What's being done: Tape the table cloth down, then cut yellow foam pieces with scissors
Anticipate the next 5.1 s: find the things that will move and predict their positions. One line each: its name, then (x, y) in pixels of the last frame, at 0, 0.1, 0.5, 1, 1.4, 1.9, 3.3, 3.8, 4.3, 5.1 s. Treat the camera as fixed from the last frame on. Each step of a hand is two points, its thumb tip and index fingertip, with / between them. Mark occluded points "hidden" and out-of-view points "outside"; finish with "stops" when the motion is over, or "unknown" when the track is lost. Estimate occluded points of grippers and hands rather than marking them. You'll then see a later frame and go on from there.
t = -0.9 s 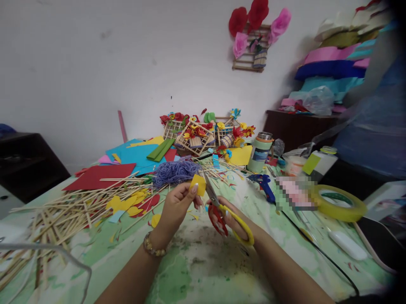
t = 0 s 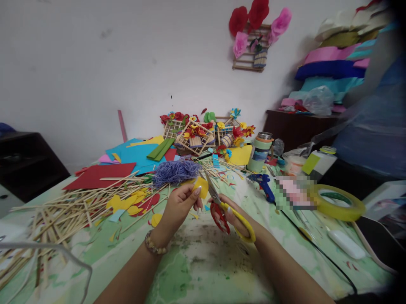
scissors with red and yellow handles: (218, 201) (218, 201) (219, 202) (220, 202) (226, 194) (230, 196) hidden hidden (211, 206) (212, 206)
small yellow foam piece: (200, 186) (200, 186) (200, 187) (200, 188) (217, 220) (211, 211) (187, 179) (193, 182) stops
left hand: (203, 189)/(201, 198) (203, 189)/(201, 198) (202, 189)/(199, 196) (202, 190)/(198, 196) (218, 217)/(211, 224) (216, 203)/(212, 200) (195, 180)/(195, 188) (199, 184)/(197, 195) (204, 186)/(202, 197) (203, 185)/(199, 195)
right hand: (226, 210)/(211, 205) (227, 211)/(212, 206) (228, 211)/(213, 207) (227, 211)/(215, 207) (223, 205)/(216, 197) (218, 209)/(218, 194) unknown

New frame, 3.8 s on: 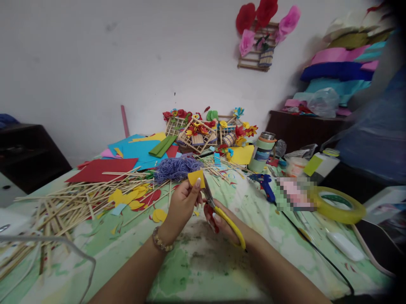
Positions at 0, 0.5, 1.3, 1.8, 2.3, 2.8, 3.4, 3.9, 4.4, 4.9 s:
small yellow foam piece: (196, 179) (198, 180) (197, 180) (198, 180) (199, 179) (200, 182) (199, 184) (200, 187) (200, 189) (200, 194)
left hand: (203, 181)/(200, 192) (207, 184)/(204, 194) (206, 182)/(202, 192) (207, 184)/(203, 197) (205, 184)/(203, 196) (206, 187)/(202, 199) (206, 188)/(200, 199) (205, 193)/(199, 204) (205, 192)/(198, 204) (204, 199)/(195, 209)

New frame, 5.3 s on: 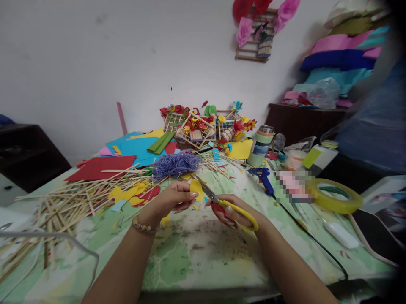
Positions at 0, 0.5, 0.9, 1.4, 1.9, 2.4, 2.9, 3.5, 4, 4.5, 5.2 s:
scissors with red and yellow handles: (217, 201) (224, 193) (230, 187) (224, 191) (217, 195) (217, 195) (219, 193) (220, 190) (211, 201) (213, 199) (215, 198)
small yellow foam piece: (197, 190) (203, 200) (217, 209) (198, 178) (202, 183) stops
left hand: (200, 194)/(192, 203) (206, 206)/(196, 214) (221, 207)/(217, 216) (199, 176)/(200, 179) (204, 180)/(204, 185) (204, 180)/(204, 184) (203, 180)/(203, 185) (202, 177)/(201, 181) (201, 177)/(197, 185) (203, 180)/(201, 188) (202, 179)/(200, 183)

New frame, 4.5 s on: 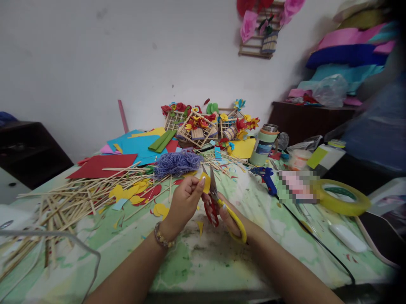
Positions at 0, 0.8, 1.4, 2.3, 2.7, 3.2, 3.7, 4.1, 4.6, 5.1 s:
scissors with red and yellow handles: (216, 199) (218, 198) (223, 191) (216, 198) (217, 198) (217, 198) (217, 197) (218, 197) stops
small yellow foam piece: (206, 182) (203, 180) (201, 179) (200, 176) stops
left hand: (205, 180)/(203, 188) (204, 178)/(202, 183) stops
right hand: (221, 209)/(204, 202) (222, 207)/(207, 199) (228, 199)/(212, 192) (223, 205)/(204, 197) (222, 207)/(204, 197) (223, 206)/(205, 195) (223, 206)/(205, 197) (222, 205)/(207, 198) (222, 205)/(209, 199) (224, 205)/(213, 201)

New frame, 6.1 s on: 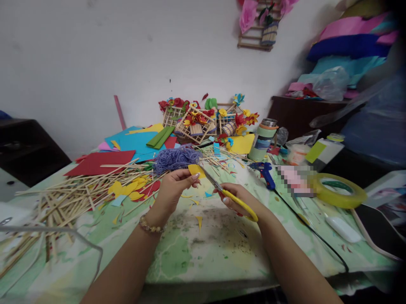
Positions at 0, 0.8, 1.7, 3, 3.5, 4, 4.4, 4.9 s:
scissors with red and yellow handles: (220, 189) (228, 179) (234, 178) (233, 179) (215, 193) stops
small yellow foam piece: (197, 171) (211, 191) (214, 192) (206, 175) (198, 166) (199, 167) stops
left hand: (200, 175)/(198, 176) (213, 195)/(211, 198) (216, 193)/(216, 186) (204, 176)/(205, 175) (198, 171)/(196, 172) (200, 173)/(198, 176) (203, 174)/(200, 177) (203, 174)/(201, 177)
right hand: (219, 199)/(216, 196) (222, 185)/(218, 182) (221, 189)/(222, 174) (223, 185)/(222, 173) (211, 204)/(203, 187) unknown

